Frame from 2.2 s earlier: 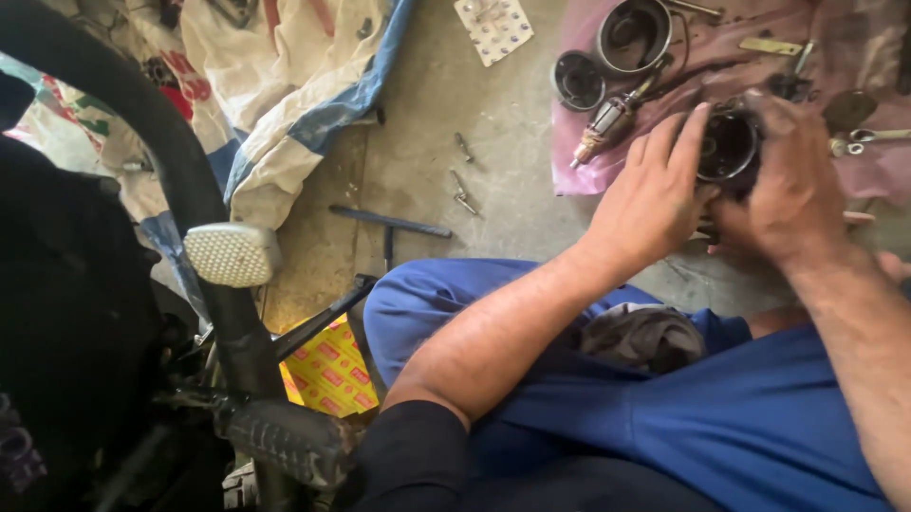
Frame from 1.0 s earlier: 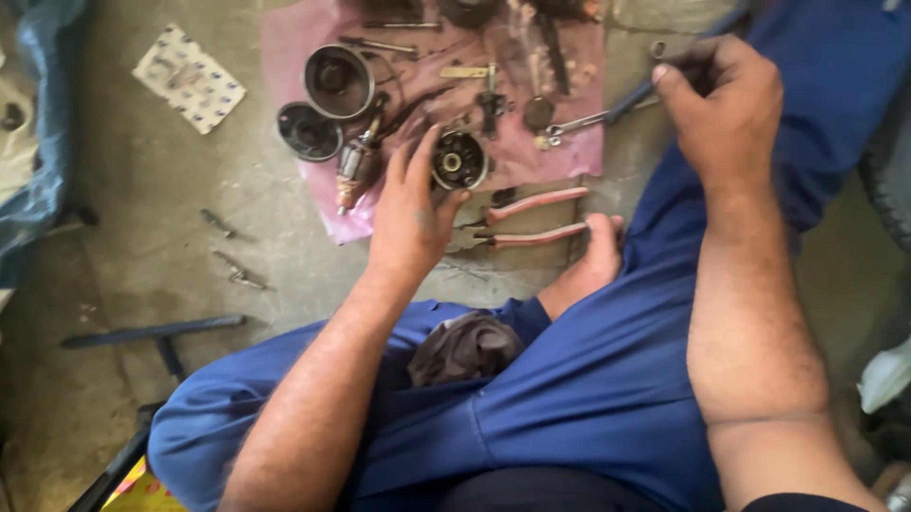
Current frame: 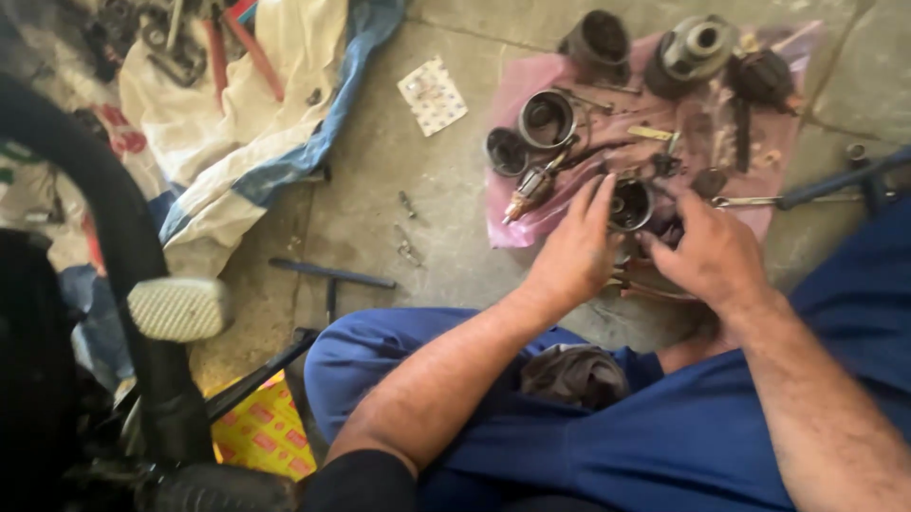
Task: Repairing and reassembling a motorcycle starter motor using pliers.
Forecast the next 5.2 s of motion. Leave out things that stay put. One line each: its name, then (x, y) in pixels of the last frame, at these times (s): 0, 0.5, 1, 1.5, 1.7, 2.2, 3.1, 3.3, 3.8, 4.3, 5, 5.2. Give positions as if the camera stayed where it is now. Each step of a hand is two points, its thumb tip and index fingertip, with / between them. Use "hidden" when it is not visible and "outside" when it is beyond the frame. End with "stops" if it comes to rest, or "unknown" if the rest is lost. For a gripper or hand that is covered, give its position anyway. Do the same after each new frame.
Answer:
long steel bolt: hidden hidden hidden hidden hidden hidden (201, 38) (308, 34) (672, 263) (646, 242) stops
round starter motor end housing: (631, 205) (647, 171) stops
left hand: (622, 243)/(612, 175) (619, 240)/(600, 167) (453, 98)/(430, 72) (234, 45)/(213, 32) (211, 21)/(171, 0) (234, 25)/outside (197, 54)/(201, 53) (311, 57)/(327, 60) (648, 268)/(654, 257) (608, 223)/(623, 220) stops
right hand: (647, 237)/(665, 186) (679, 217)/(709, 182) (640, 239)/(663, 217) (613, 256)/(642, 240) (627, 249)/(655, 237) (668, 231)/(690, 230) (690, 219)/(710, 213) (698, 220)/(716, 208) (707, 246)/(687, 245) (698, 245)/(693, 249) (713, 238)/(706, 210) (686, 260)/(678, 241)

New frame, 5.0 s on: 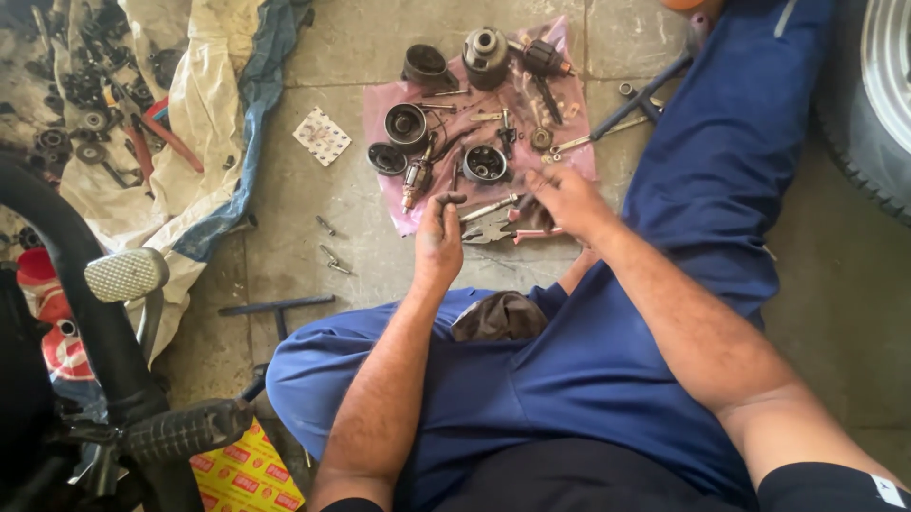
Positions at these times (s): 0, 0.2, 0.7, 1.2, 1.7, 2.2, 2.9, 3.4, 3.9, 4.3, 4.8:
long steel bolt: (487, 210) (482, 212) (484, 215) (494, 218) (474, 205) (330, 217) (520, 192) (504, 151) (493, 154) stops
round starter motor end housing: (484, 162) (484, 162) (484, 162) (484, 162) (484, 162) (484, 162) (484, 162) (480, 185) stops
left hand: (452, 206)/(460, 199) (451, 206)/(459, 200) (461, 213)/(474, 216) (491, 238)/(474, 219) (468, 225)/(473, 235) (329, 223)/(342, 218) (488, 208)/(466, 165) (491, 205)/(444, 142) (495, 204)/(453, 143) (495, 203)/(455, 142) (489, 196)/(463, 138)
right hand: (525, 187)/(515, 172) (517, 210)/(506, 200) (511, 199)/(507, 205) (520, 210)/(506, 197) (531, 192)/(523, 177) (344, 211)/(340, 161) (521, 217)/(518, 161) (506, 157)/(518, 124) (489, 163)/(496, 136) stops

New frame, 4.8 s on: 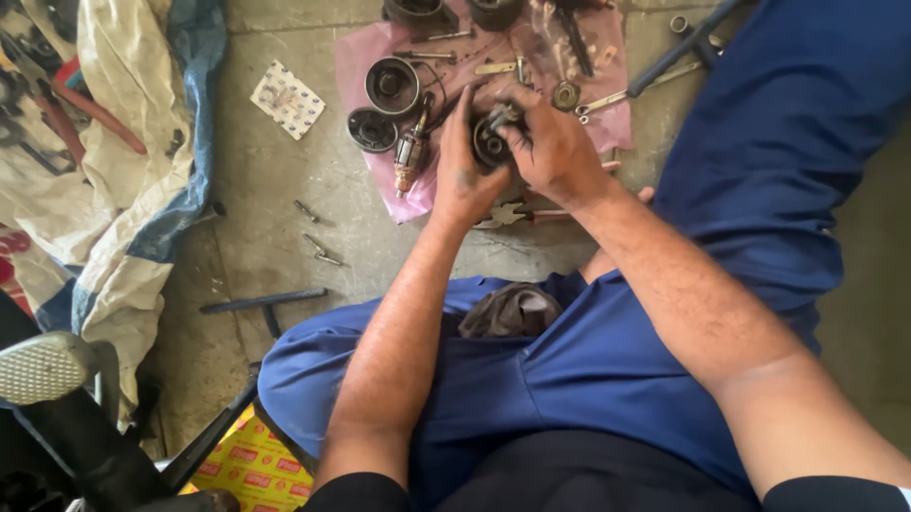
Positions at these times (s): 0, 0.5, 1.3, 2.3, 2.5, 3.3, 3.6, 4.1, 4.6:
pink-handled pliers: (527, 213) (527, 213) (527, 213) (794, 125) (528, 186) (785, 90) (688, 124) (600, 116) (522, 96)
long steel bolt: (500, 118) (502, 131) (507, 134) (507, 136) (506, 134) (504, 129) (477, 97) (460, 125) (456, 124)
round starter motor end housing: (491, 141) (488, 145) hidden (510, 159) stops
left hand: (502, 159)/(468, 87) (508, 152)/(486, 92) (504, 143)/(508, 123) (501, 146)/(506, 131) (498, 144)/(506, 127) (501, 135)/(504, 116) (489, 120)/(499, 111) (483, 134)/(484, 120) (476, 133)/(477, 118)
right hand: (502, 134)/(506, 99) (501, 140)/(507, 109) (526, 151)/(519, 104) (665, 206)/(729, 119) (557, 213)/(572, 143) (673, 179)/(792, 64) (645, 184)/(679, 116) (584, 169)/(597, 121) (522, 142)/(556, 96)

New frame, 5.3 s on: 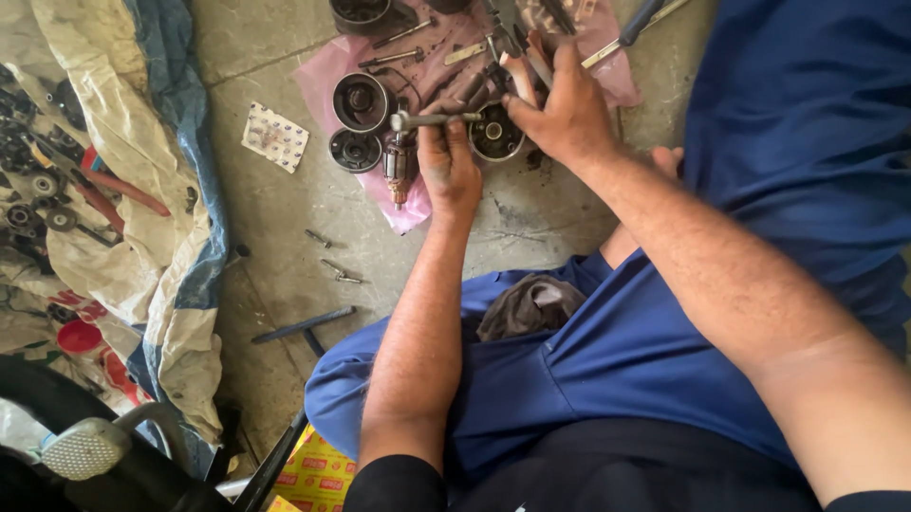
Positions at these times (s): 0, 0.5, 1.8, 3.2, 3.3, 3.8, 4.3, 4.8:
pink-handled pliers: (515, 57) (521, 61) (519, 59) (532, 47) (553, 38) (544, 134) (570, 125) (545, 46)
long steel bolt: (433, 119) (450, 109) (459, 103) (502, 122) (503, 121) (499, 125) (494, 129) (437, 63)
left hand: (454, 118)/(456, 105) (469, 114)/(479, 95) (472, 114)/(482, 99) (502, 119)/(506, 106) (500, 123)/(507, 107) (496, 119)/(503, 100) (482, 126)/(492, 106) (449, 83)/(455, 69)
right hand: (509, 99)/(545, 38) (513, 98)/(554, 37) (511, 102)/(554, 49) (517, 98)/(556, 45) (535, 83)/(564, 23) (581, 192)/(586, 104) (582, 184)/(620, 75) (537, 125)/(559, 64)

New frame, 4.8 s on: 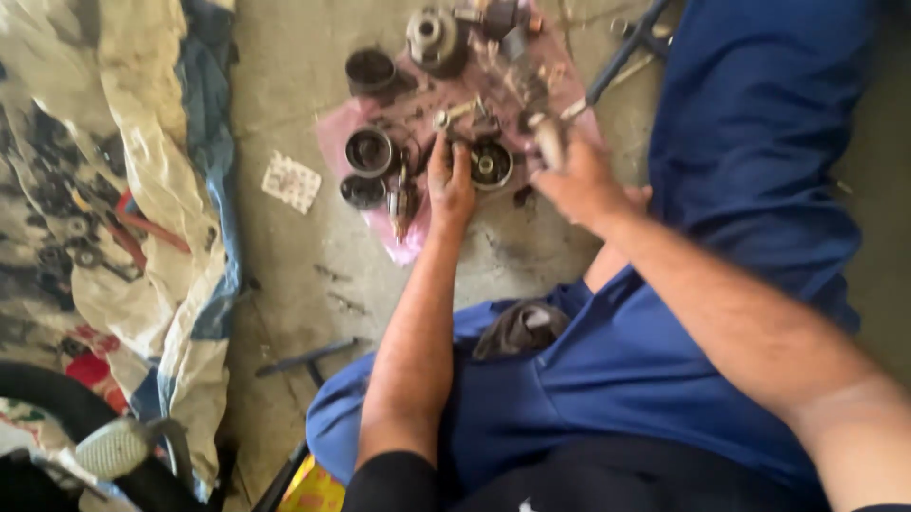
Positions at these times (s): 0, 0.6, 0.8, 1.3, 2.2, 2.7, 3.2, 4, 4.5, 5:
pink-handled pliers: (539, 114) (523, 106) (524, 111) (523, 111) (525, 117) (522, 118) (581, 87) (551, 181) (547, 135) (543, 130)
long steel bolt: (451, 129) (437, 133) (453, 135) (472, 139) (493, 156) (499, 166) (506, 159) (493, 168) (448, 146) (461, 136)
left hand: (461, 145)/(466, 134) (444, 141)/(447, 127) (468, 147)/(472, 137) (481, 148)/(488, 140) (500, 153)/(505, 151) (505, 154)/(511, 156) (507, 152)/(513, 139) (493, 155)/(498, 141) (463, 158)/(467, 146) (469, 149)/(474, 142)
right hand: (535, 175)/(551, 129) (516, 157)/(540, 109) (516, 157)/(540, 111) (518, 161)/(544, 113) (523, 166)/(549, 119) (521, 166)/(546, 122) (567, 136)/(597, 75) (556, 209)/(572, 168) (529, 175)/(543, 149) (525, 175)/(540, 147)

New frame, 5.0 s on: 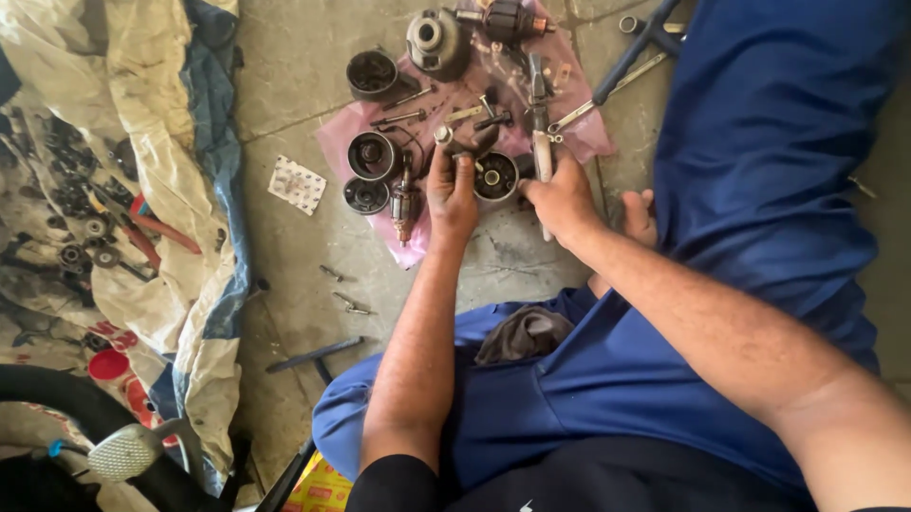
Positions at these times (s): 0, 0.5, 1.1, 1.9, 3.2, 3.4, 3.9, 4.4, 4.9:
pink-handled pliers: (541, 135) (544, 137) (547, 136) (549, 136) (580, 131) (554, 158) (564, 126) stops
long steel bolt: (454, 144) (502, 143) (521, 155) (523, 158) (514, 146) (489, 151) (469, 157) (489, 152) (506, 154)
round starter motor end housing: (494, 176) (506, 182) (510, 187) (513, 185) (512, 186) (512, 186) (512, 186) (519, 181) (528, 187)
left hand: (463, 157)/(468, 149) (507, 162)/(509, 147) (519, 172)/(521, 149) (522, 172)/(524, 150) (514, 176)/(517, 158) (508, 172)/(505, 161) (491, 167)/(491, 159) (503, 160)/(508, 148) (511, 159)/(516, 150)
right hand: (521, 183)/(538, 152) (520, 187)/(532, 156) (524, 185)/(529, 155) (525, 183)/(532, 154) (560, 196)/(582, 144) (526, 205)/(547, 161) (531, 175)/(550, 148) (531, 166)/(546, 139) (532, 165)/(549, 144)

